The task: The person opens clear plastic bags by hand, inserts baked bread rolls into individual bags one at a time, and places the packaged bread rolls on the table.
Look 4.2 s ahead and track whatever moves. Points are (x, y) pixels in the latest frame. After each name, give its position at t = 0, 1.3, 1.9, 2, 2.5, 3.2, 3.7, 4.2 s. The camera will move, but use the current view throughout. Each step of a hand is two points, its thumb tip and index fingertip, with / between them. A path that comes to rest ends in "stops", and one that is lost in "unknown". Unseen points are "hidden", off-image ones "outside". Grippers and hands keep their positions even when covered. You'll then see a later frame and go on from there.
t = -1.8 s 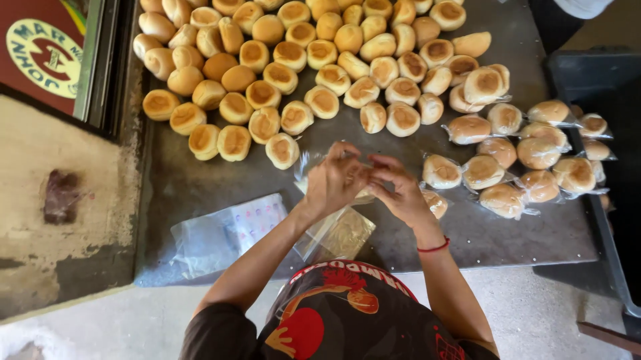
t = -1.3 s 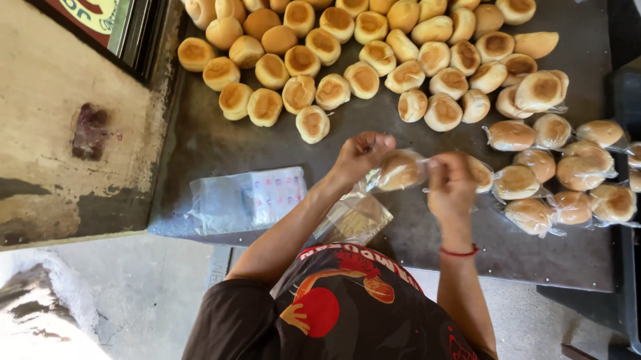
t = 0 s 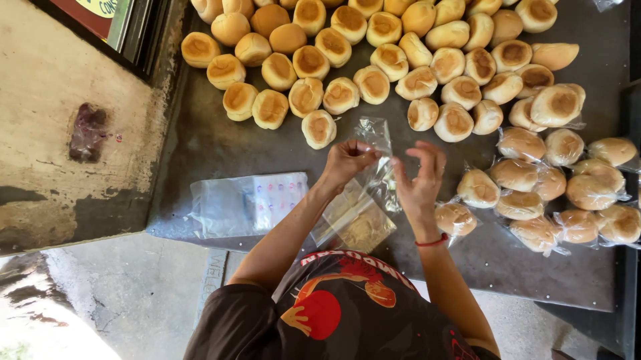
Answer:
small pale bread roll: (423, 113) (383, 135) (404, 147) (403, 149) (378, 177) (368, 178) (363, 157) (374, 141)
clear plastic bag: (377, 160) (361, 169) (360, 164) (362, 169) (369, 165) (365, 172) (363, 157) (376, 147)
left hand: (376, 153)/(374, 152) (354, 182)/(353, 161) (354, 175)/(357, 144) (356, 178)/(359, 147) (365, 179)/(370, 144) (361, 181)/(371, 147) (365, 194)/(393, 173) (365, 163)/(368, 156)
right hand: (390, 161)/(408, 153) (381, 146)/(391, 117) (412, 149)/(402, 137) (413, 152)/(407, 135) (374, 180)/(393, 157) (366, 195)/(374, 156) (369, 168)/(375, 154) (405, 169)/(404, 166)

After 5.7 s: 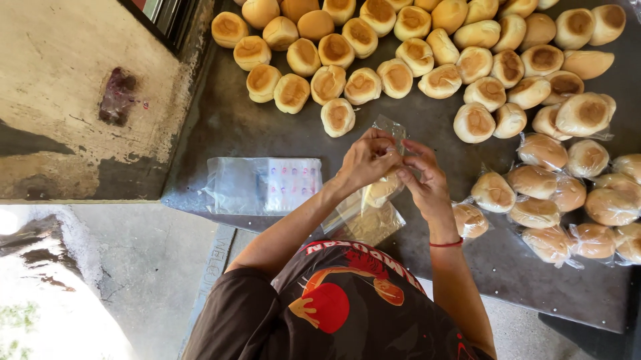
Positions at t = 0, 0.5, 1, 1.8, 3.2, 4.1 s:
small pale bread roll: (382, 188) (386, 192) (576, 163) (618, 171) stops
round golden bread roll: (474, 122) (474, 122) (474, 122) (474, 122) (448, 141) (380, 186)
clear plastic bag: (382, 186) (386, 192) (576, 163) (618, 171) stops
clear plastic bag: (388, 135) (388, 135) (389, 150) (408, 166) (361, 157) (379, 185)
left hand: (397, 158)/(397, 156) (388, 171)/(388, 166) (384, 133)/(376, 119) (393, 174)/(393, 173) (365, 169)/(366, 147) (369, 189)/(379, 164)
right hand: (401, 169)/(401, 161) (406, 185)/(407, 184) (508, 188)/(511, 185) (414, 163)/(427, 157) (455, 153)/(463, 130) (374, 203)/(386, 170)

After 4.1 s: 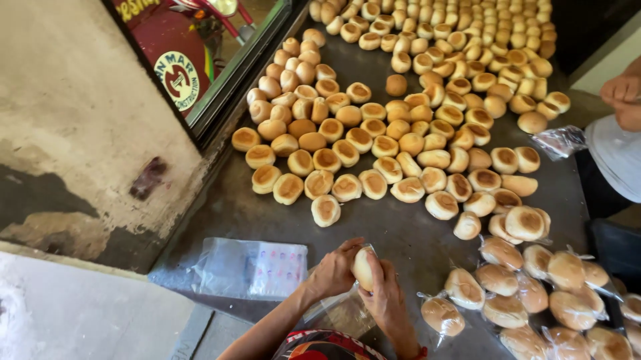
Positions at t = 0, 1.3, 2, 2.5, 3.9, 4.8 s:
round golden bread roll: (366, 268) (366, 262) (382, 213) (388, 230) (373, 256) (371, 277)
clear plastic bag: (365, 262) (360, 261) (388, 219) (388, 234) (373, 257) (370, 278)
left hand: (356, 272)/(364, 249) (368, 288)/(385, 266) (379, 236)/(382, 229) (380, 242)/(382, 238) (368, 236)/(364, 237) (385, 253)/(386, 252)
right hand: (360, 287)/(370, 253) (372, 286)/(373, 272) (411, 253)/(410, 247) (382, 256)/(381, 251) (394, 256)/(395, 253) (380, 260)/(384, 251)

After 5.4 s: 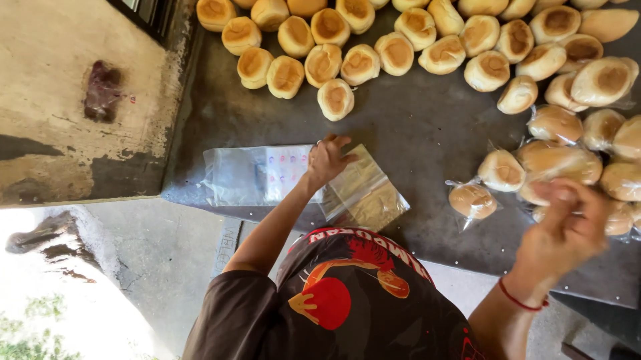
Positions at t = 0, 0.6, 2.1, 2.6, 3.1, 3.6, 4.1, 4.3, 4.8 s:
round golden bread roll: (566, 170) hidden hidden outside stops
oval golden bread roll: (518, 95) (518, 95) (518, 95) (518, 95) (518, 95) (518, 95) (529, 84) (518, 93) (436, 116)
clear plastic bag: (566, 170) hidden hidden outside stops
clear plastic bag: hidden (370, 169) (381, 167) (386, 159) (387, 157) (409, 138) (356, 141) (356, 142) (390, 131)
left hand: (355, 156)/(347, 139) (347, 142)/(346, 137) (378, 119)/(385, 124) (381, 129)/(379, 124) (388, 135)/(393, 131) (401, 135)/(402, 124) (348, 132)/(364, 119) (355, 138)/(354, 117) (415, 140)/(416, 105)
right hand: (550, 189)/(547, 185) (402, 280)/(396, 254) (393, 108)/(396, 126) (420, 129)/(418, 131) (417, 134)/(415, 123) (405, 150)/(416, 145) (494, 108)/(491, 97) (525, 102)/(509, 91) (452, 122)/(456, 101)

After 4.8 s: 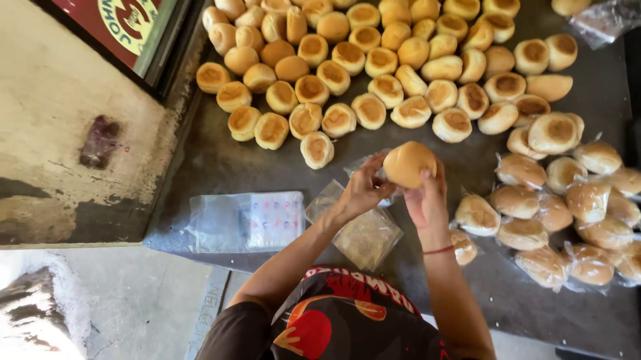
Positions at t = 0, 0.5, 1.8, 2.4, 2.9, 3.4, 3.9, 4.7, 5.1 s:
oval golden bread roll: (410, 165) (374, 192) (367, 210) (365, 217) (383, 205) hidden hidden hidden hidden
clear plastic bag: (371, 178) (370, 182) (372, 205) (369, 215) (387, 201) hidden hidden hidden hidden
clear plastic bag: hidden hidden hidden hidden hidden (365, 220) (377, 212) (364, 206) (329, 217)
left hand: (394, 186)/(393, 155) (365, 197)/(370, 161) (367, 193)/(365, 189) (372, 202)/(380, 189) (393, 170)/(390, 170) (365, 197)/(368, 192) (365, 183)/(362, 174) (356, 195)/(358, 183) (296, 215)/(305, 204)
right hand: (425, 170)/(428, 152) (371, 204)/(376, 170) (391, 202)/(392, 199) (389, 187)/(388, 185) (404, 186)/(406, 186) (509, 189)/(508, 182) (396, 177)/(395, 173) (386, 190)/(386, 185) (312, 174)/(302, 146)

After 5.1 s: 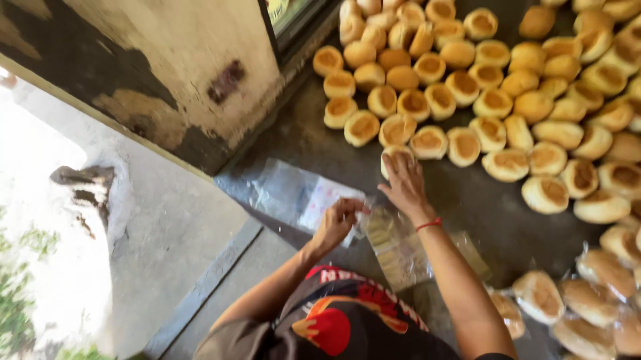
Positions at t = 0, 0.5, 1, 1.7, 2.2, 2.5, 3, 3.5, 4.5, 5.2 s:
pale bread roll with browned centre: (397, 161) (410, 201) (433, 223) (394, 207) (404, 258) (472, 224) (423, 212) (414, 257) (532, 262) outside
clear plastic bag: (382, 232) (382, 223) (409, 226) (390, 202) (406, 251) (472, 225) (425, 208) (414, 258) (532, 262) outside
clear plastic bag: hidden hidden hidden hidden hidden hidden hidden hidden (410, 249) (415, 233)
left hand: (351, 217)/(364, 210) (388, 223)/(394, 192) (401, 233)/(416, 202) (400, 238)/(428, 216) (401, 223)/(408, 214) (416, 231)/(422, 230) (413, 225)/(407, 224) (425, 243)/(431, 232) (428, 213)/(427, 209) (438, 224)/(442, 221)
right hand: (382, 186)/(385, 156) (434, 193)/(424, 185) (416, 233)/(457, 212) (407, 235)/(417, 218) (432, 244)/(426, 243) (474, 271)/(475, 259) (412, 248)/(411, 243) (442, 237)/(438, 231) (569, 275)/(568, 278) (445, 228)/(448, 221)

